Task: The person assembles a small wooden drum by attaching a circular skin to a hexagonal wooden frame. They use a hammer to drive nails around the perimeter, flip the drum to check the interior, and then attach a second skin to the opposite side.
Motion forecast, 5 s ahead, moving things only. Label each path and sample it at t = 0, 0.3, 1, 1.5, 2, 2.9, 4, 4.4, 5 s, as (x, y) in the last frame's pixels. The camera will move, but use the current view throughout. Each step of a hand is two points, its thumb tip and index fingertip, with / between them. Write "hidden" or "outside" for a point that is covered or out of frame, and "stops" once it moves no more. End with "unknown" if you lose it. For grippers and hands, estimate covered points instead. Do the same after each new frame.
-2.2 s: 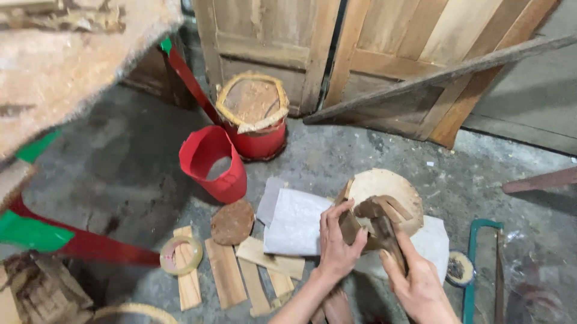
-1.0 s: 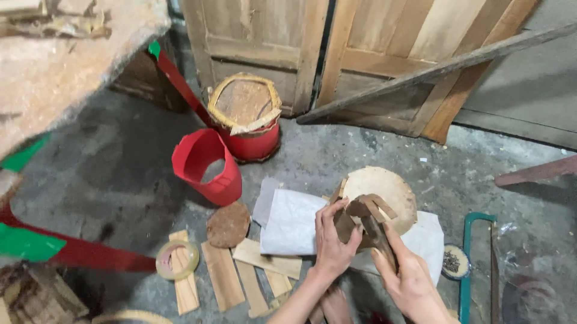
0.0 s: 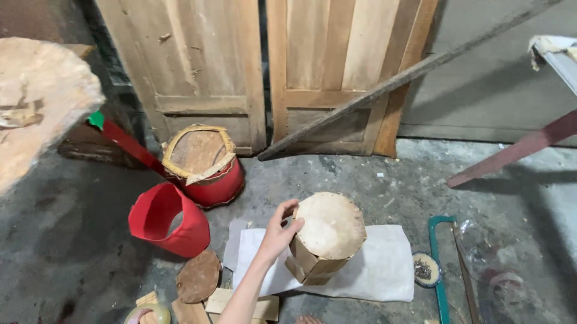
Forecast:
wooden slat drum with pale skin: (325, 237) (334, 233) (320, 228) (319, 224) (321, 223) (321, 223) (320, 225) (322, 230) (325, 229)
left hand: (302, 220)/(298, 200) (288, 211)/(296, 202) (280, 215)/(294, 206) (287, 205)/(298, 195) (293, 197)/(301, 193) (291, 194)/(301, 190) (288, 209)/(287, 187) (297, 268)/(281, 209) (296, 267)/(292, 213)
right hand: (407, 323)/(413, 305) (398, 231)/(384, 218) (349, 216)/(347, 199) (352, 214)/(349, 198) (350, 245)/(353, 213) (350, 245)/(354, 214) (355, 239)/(362, 217) (332, 278)/(350, 235) (335, 279)/(344, 245)

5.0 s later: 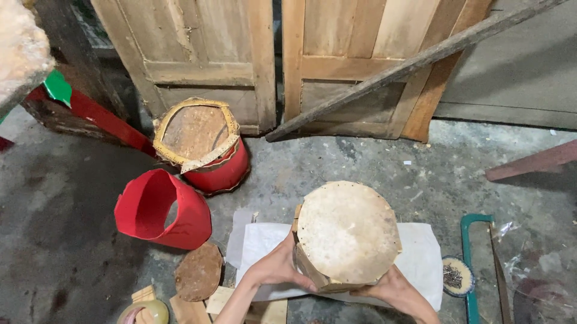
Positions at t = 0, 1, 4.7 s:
wooden slat drum with pale skin: (345, 237) (335, 279) (378, 249)
left hand: (312, 292)/(307, 219) (312, 311)/(296, 283) (303, 255)/(304, 235)
right hand: (356, 296)/(365, 252) (360, 321)/(355, 296) (326, 298)/(324, 293)

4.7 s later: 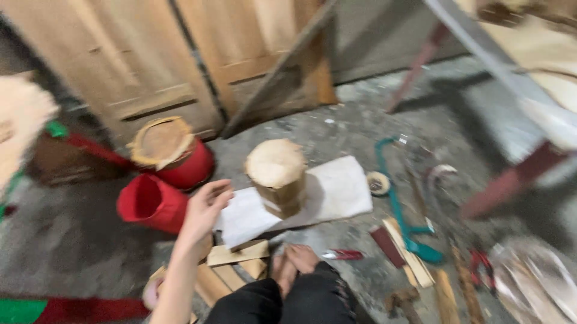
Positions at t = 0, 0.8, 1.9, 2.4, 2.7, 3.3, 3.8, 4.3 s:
claw hammer with wooden handle: (406, 306) (334, 215) (332, 221) (337, 218) (327, 220) (337, 215) (349, 222) (359, 228)
left hand: (225, 194)/(226, 183) (252, 163)/(254, 149) (253, 165)/(259, 152) stops
right hand: (286, 252)/(286, 250) (312, 231)/(307, 204) (309, 233)/(305, 206) (314, 231)/(309, 204) (307, 230)/(304, 201) (319, 230)/(315, 205) (276, 276)/(280, 270) (286, 254)/(284, 241)

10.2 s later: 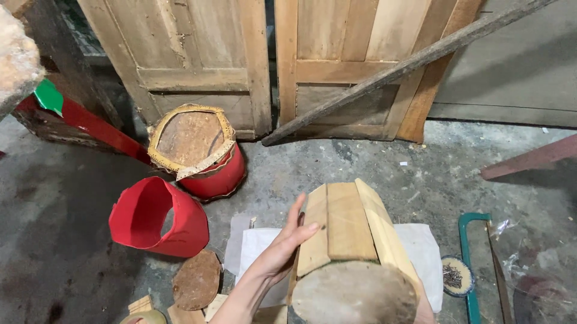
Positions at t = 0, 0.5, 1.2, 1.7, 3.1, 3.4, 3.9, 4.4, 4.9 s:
wooden slat drum with pale skin: (352, 257) (355, 254) (344, 267) (350, 261) (338, 253) (337, 256) (339, 254) stops
left hand: (314, 227)/(307, 197) (316, 248)/(321, 231) (316, 280)/(322, 231) (314, 311)/(321, 220) (301, 280)/(318, 210) (290, 261)/(326, 207) (285, 273)/(311, 211) (314, 298)/(312, 217) (323, 308)/(309, 218)

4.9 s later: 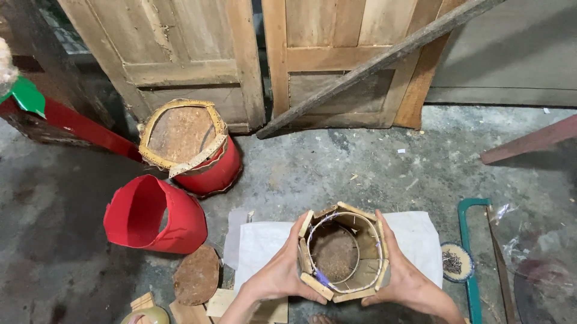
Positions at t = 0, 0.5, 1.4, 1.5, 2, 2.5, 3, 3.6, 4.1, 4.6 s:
wooden slat drum with pale skin: (341, 251) (340, 249) (332, 250) (332, 247) (329, 251) (333, 252) (328, 250) (323, 244) (327, 251) (326, 246)
left hand: (323, 303)/(306, 213) (318, 297)/(309, 209) (295, 285)/(313, 204) (293, 285)/(314, 204) (313, 308)/(284, 221) (318, 279)/(301, 224) (292, 270)/(298, 221) (276, 251)/(291, 218) (284, 258)/(295, 221) (273, 239)/(296, 218)
right hand: (365, 307)/(378, 213) (350, 304)/(372, 217) (329, 298)/(372, 230) (329, 297)/(372, 229) (324, 297)/(370, 232) (320, 300)/(371, 239) (321, 301)/(370, 241) (324, 297)/(372, 235) (321, 303)/(369, 249) (327, 297)/(367, 242)

